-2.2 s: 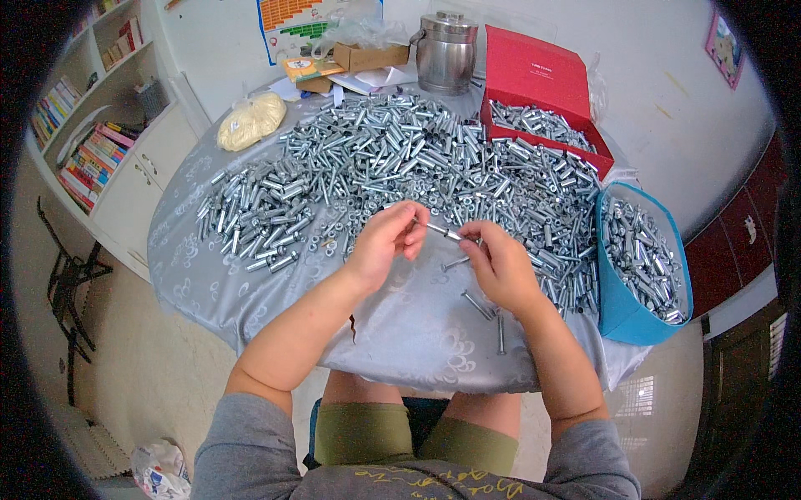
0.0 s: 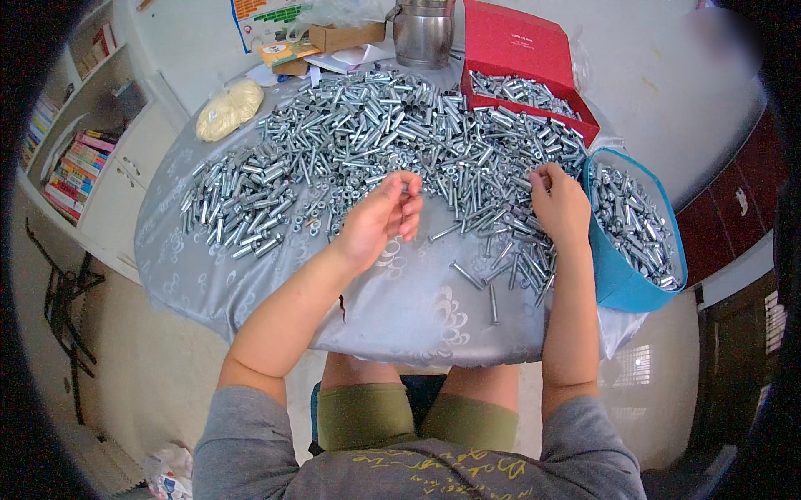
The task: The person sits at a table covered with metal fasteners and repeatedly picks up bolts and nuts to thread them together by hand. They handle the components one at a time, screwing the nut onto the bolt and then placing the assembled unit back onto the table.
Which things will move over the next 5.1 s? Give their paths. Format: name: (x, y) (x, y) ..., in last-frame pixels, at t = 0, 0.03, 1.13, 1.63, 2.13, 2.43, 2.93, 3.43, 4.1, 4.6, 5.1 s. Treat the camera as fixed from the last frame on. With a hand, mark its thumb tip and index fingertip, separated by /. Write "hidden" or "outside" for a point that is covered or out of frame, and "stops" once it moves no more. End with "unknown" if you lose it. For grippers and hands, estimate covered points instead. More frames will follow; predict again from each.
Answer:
silver bolt with sleeve: (407, 190) (408, 192) (394, 186) (415, 191) (425, 197) (423, 194) (425, 198) (426, 203) (395, 195) (397, 198) hidden
flat metal washer: hidden hidden (510, 218) (499, 181) (457, 195) (449, 196) (446, 203) (440, 207) (414, 191) (417, 194) hidden
left hand: (397, 178)/(414, 195) (401, 179)/(417, 196) (389, 172)/(407, 183) (398, 177)/(415, 192) (393, 180)/(416, 201) (394, 180)/(413, 200) (400, 182)/(418, 204) (405, 185)/(422, 209) (379, 187)/(382, 199) (380, 191)/(382, 202) unknown
right hand: (537, 178)/(541, 179) (540, 178)/(542, 179) (513, 224)/(518, 215) (501, 187)/(505, 187) (466, 193)/(463, 192) (455, 202)/(454, 198) (452, 210)/(452, 203) (444, 213)/(439, 201) (521, 196)/(526, 190) (517, 232)/(522, 225) (511, 242)/(519, 234)

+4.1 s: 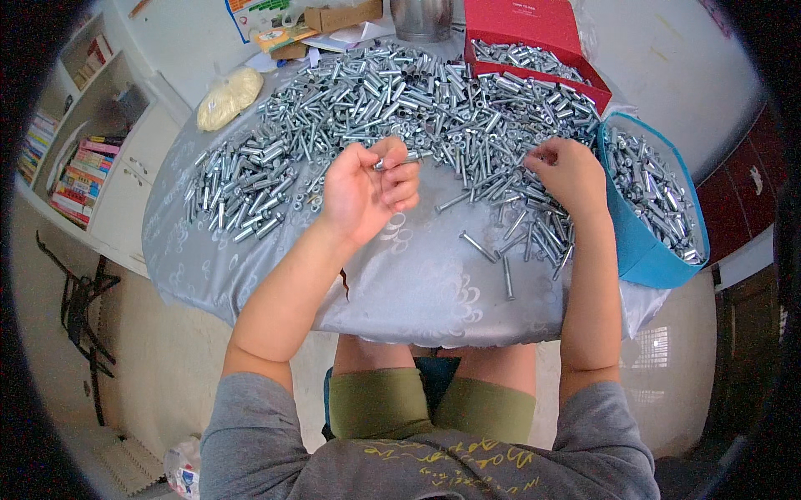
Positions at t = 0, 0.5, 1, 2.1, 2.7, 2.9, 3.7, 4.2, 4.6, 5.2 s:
silver bolt with sleeve: (394, 161) (397, 165) hidden hidden (404, 173) (417, 179) (418, 183) (421, 184) (405, 172) (400, 166)
flat metal washer: (414, 156) (418, 160) hidden hidden (427, 169) (439, 175) (439, 181) (438, 182) (427, 166) (417, 158)
small spring washer: hidden hidden hidden (520, 219) (517, 169) (467, 160) (450, 178) (443, 181) hidden hidden
right hand: (532, 162)/(538, 157) (531, 201)/(536, 194) (525, 212)/(533, 204) (535, 220)/(541, 212) (523, 179)/(528, 175) (471, 168)/(474, 162) (452, 186)/(456, 175) (448, 191)/(445, 174) (488, 146)/(484, 140) (488, 172)/(487, 166)

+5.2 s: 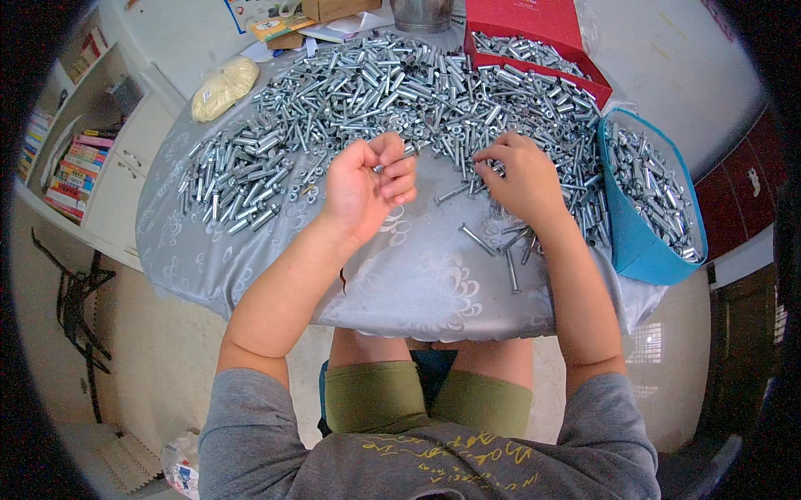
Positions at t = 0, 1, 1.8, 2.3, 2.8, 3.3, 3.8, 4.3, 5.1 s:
silver bolt with sleeve: (399, 157) hidden (401, 164) (420, 176) (420, 176) (421, 179) (421, 181) (435, 187) (428, 206)
flat metal washer: (417, 149) hidden (422, 155) (440, 171) (440, 171) (441, 174) (440, 176) hidden hidden
silver hex nut: hidden hidden (509, 191) (456, 164) (451, 167) (455, 173) (459, 178) (464, 184) (456, 213)
right hand: (488, 165)/(486, 159) (527, 185)/(541, 184) (517, 197)/(524, 192) (462, 177)/(465, 161) (455, 179)/(456, 165) (475, 167)/(480, 165) (468, 178)/(491, 186) (466, 197)/(475, 183) (455, 224)/(460, 198)

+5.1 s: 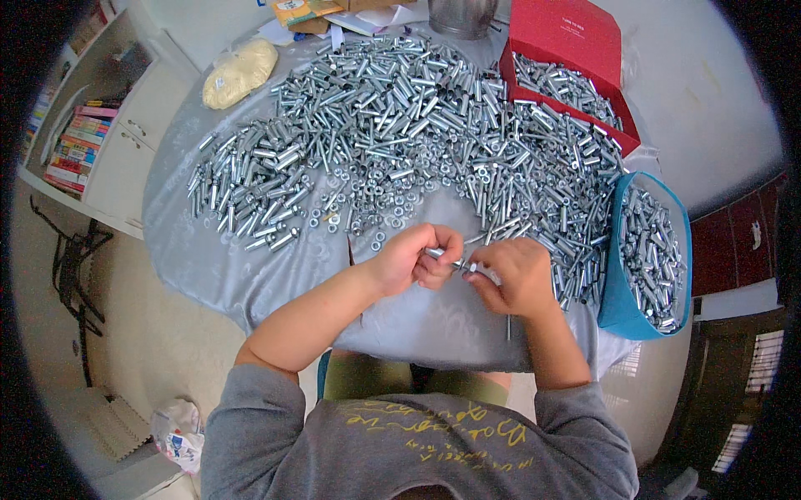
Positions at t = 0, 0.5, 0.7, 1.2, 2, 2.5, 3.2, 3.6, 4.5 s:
silver bolt with sleeve: (448, 259) (456, 259) (456, 254) (453, 244) (456, 252) (458, 253) (462, 258) (469, 234) (667, 273)
silver hex nut: (472, 267) (475, 261) (473, 255) (475, 248) (478, 254) (488, 253) (482, 261) (489, 240) hidden
left hand: (440, 240)/(431, 258) (449, 246)/(448, 262) (454, 241)/(457, 254) (446, 230)/(449, 245) (450, 236)/(452, 249) (450, 236)/(451, 252) (454, 242)/(461, 254) (444, 211)/(465, 224) (415, 188)/(425, 195)
right hand: (469, 275)/(478, 256) (467, 259)/(478, 250) (465, 255)/(470, 243) (470, 269)/(476, 244) (477, 265)/(490, 254) (480, 261)/(493, 259) (475, 264)/(480, 258) (490, 241)/(486, 242) (672, 266)/(687, 259)

